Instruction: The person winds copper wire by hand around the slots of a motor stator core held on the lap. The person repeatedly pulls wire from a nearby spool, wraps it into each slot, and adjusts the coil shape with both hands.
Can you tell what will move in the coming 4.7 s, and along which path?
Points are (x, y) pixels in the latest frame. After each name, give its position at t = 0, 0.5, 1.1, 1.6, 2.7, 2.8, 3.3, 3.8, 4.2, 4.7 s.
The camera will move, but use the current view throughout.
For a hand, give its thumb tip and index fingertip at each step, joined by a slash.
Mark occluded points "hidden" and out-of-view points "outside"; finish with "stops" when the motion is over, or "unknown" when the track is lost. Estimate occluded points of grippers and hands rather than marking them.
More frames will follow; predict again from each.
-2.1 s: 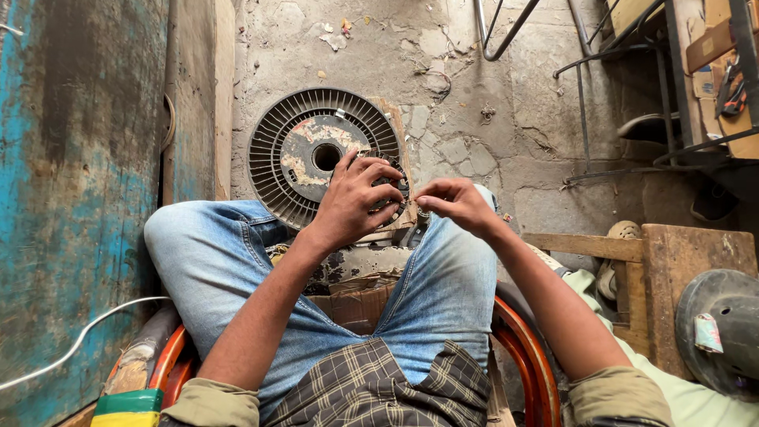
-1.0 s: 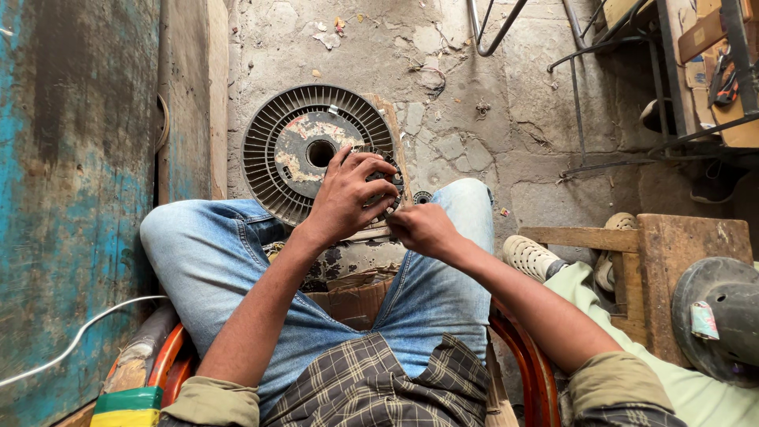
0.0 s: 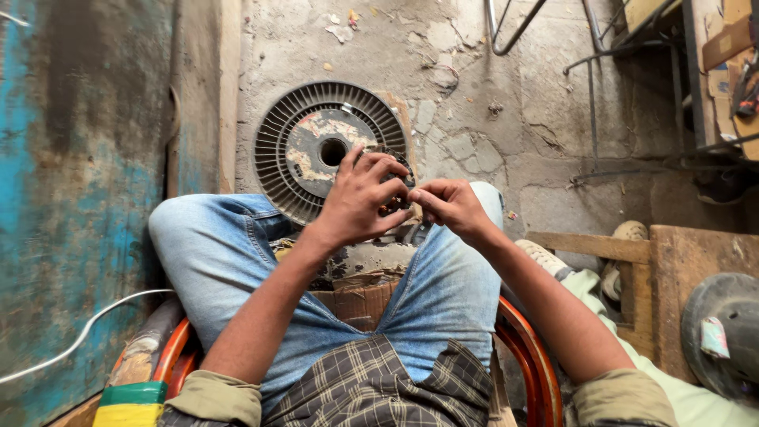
thin copper wire: (409, 195) (421, 193) (407, 213) (414, 203) (418, 194) (415, 196) (414, 191) (405, 209) (403, 220) (409, 196)
left hand: (406, 212)/(400, 197) (413, 197)/(403, 190) (411, 193)/(406, 187) (411, 196)/(405, 190) (413, 192)/(408, 183) (412, 193)/(407, 183) (409, 201)/(406, 194) (407, 198)/(404, 193) (408, 198)/(405, 192) (407, 210)/(402, 197)
right hand: (416, 195)/(412, 202) (426, 193)/(424, 199) (410, 211)/(413, 226) (423, 204)/(414, 207) (416, 198)/(418, 210) (414, 199)/(420, 212) (414, 195)/(407, 191) (406, 213)/(401, 220) (411, 223)/(406, 228) (419, 196)/(411, 197)

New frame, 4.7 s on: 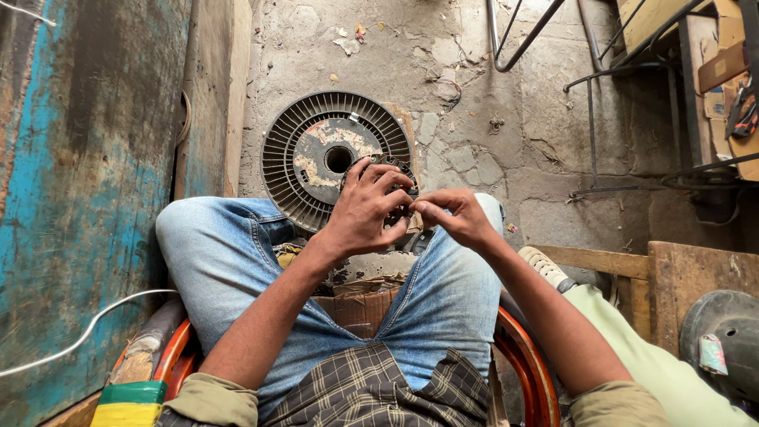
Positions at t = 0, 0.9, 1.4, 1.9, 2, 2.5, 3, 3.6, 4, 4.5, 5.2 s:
thin copper wire: (412, 206) (414, 210) (411, 219) (413, 211) (420, 205) (470, 190) (548, 164) (571, 165) (568, 177) (447, 191) (435, 203)
left hand: (409, 220)/(404, 207) (408, 207)/(405, 203) (407, 211)/(407, 207) (411, 213)/(405, 204) (411, 211)/(404, 200) (418, 207)/(411, 200) stops
right hand: (421, 207)/(413, 207) (412, 210)/(414, 217) (418, 225)/(413, 227) (423, 214)/(420, 212) (431, 209)/(429, 203) (488, 185)/(489, 181) (591, 156)/(595, 156) (592, 162)/(604, 153) (571, 176)/(590, 146) (470, 199)/(459, 178) (440, 203)/(440, 197)

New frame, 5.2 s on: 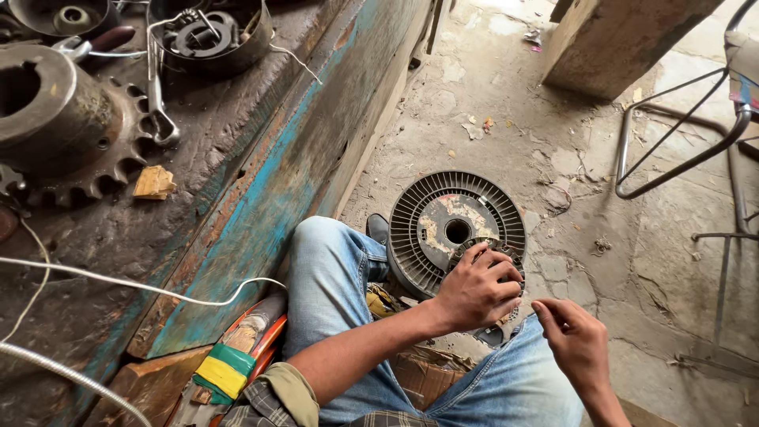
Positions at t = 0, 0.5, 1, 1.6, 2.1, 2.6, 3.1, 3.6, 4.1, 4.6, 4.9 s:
thin copper wire: (530, 305) (507, 310) (483, 316) (511, 296) (515, 300) (499, 304) (481, 319) (510, 298) (514, 304) (500, 306) (488, 317)
left hand: (520, 305)/(512, 295) (515, 301)/(509, 292) (510, 300)/(508, 296) (505, 303)/(508, 296) (509, 303)/(502, 294) (511, 296)/(507, 288) (510, 294)/(510, 287) (504, 301)/(510, 293) (512, 296)/(511, 287) stops
right hand: (536, 306)/(538, 301) (503, 311)/(498, 319) (482, 321)/(481, 322) (516, 304)/(514, 298) (517, 305)/(516, 302) (497, 304)/(491, 307) (483, 322)/(480, 336) (516, 306)/(506, 303) (521, 309)/(516, 304) (495, 309)/(487, 312) (493, 324)/(485, 326)

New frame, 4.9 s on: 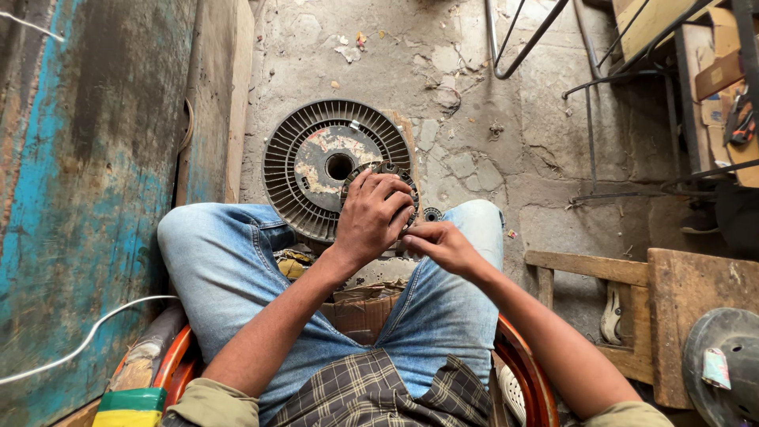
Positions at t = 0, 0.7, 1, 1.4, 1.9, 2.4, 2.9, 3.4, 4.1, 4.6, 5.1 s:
thin copper wire: (403, 236) (429, 204) (428, 197) (413, 219) (403, 236) (410, 215) (419, 210) (401, 223) (409, 230) (417, 208) (415, 211)
right hand: (408, 241)/(403, 245) (442, 204)/(432, 204) (440, 200)/(434, 196) (418, 223)/(414, 216) (410, 241)/(404, 240) (416, 218)/(412, 216) (425, 214)/(426, 210) (402, 224)/(399, 229) (417, 234)/(411, 233) (429, 212)/(421, 211) (421, 213)/(416, 217)

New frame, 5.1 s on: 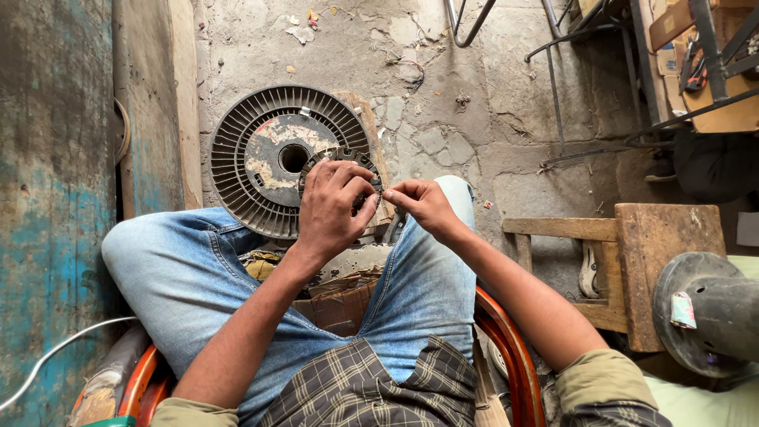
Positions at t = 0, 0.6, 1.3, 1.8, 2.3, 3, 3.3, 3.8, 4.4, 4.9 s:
thin copper wire: (383, 193) (372, 193) (356, 220) (373, 207) (380, 197) (389, 192) (379, 198) (369, 221) (385, 200) (382, 197)
left hand: (376, 197)/(369, 195) (361, 195)/(352, 194) (363, 195)/(355, 193) (372, 196)/(369, 189) (374, 210)/(373, 196) (373, 197)/(367, 193) (373, 196)/(370, 192) (373, 195)/(370, 188) (382, 210)/(374, 201) (372, 196)/(367, 193)
right hand: (389, 195)/(385, 200) (374, 196)/(373, 197) (361, 224)/(357, 225) (378, 210)/(374, 210) (385, 199)/(380, 203) (393, 194)/(393, 196) (379, 201)/(376, 202) (372, 222)/(373, 232) (396, 201)/(388, 203) (386, 199)/(387, 206)

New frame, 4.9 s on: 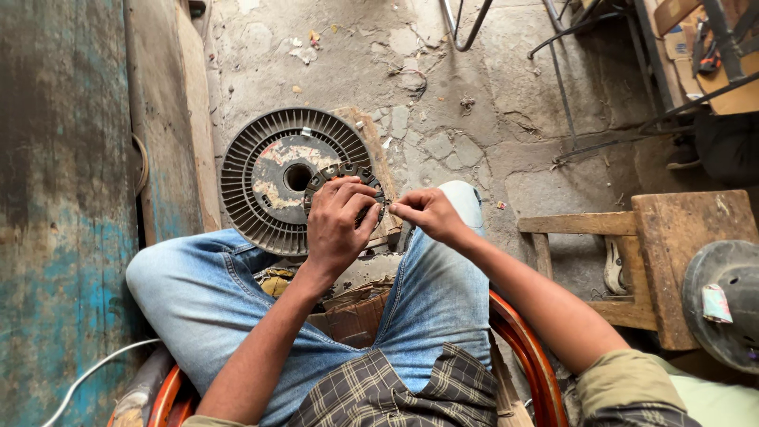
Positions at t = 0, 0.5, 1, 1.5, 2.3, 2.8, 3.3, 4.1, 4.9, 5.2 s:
thin copper wire: (389, 206) (378, 222) (386, 223) (399, 202) (443, 165) (497, 142) (522, 101) (506, 73) (496, 107) (517, 97)
left hand: (377, 207)/(372, 204) (379, 205)/(375, 200) (381, 208)/(376, 202) (390, 208)/(382, 202) (388, 204)/(382, 197) stops
right hand: (393, 208)/(395, 215) (377, 226)/(381, 239) (394, 221)/(389, 224) (410, 199)/(407, 194) (457, 164)/(454, 158) (523, 144)/(518, 135) (540, 71)/(529, 71) (525, 46)/(551, 47) (482, 70)/(469, 72) (533, 52)/(513, 49)

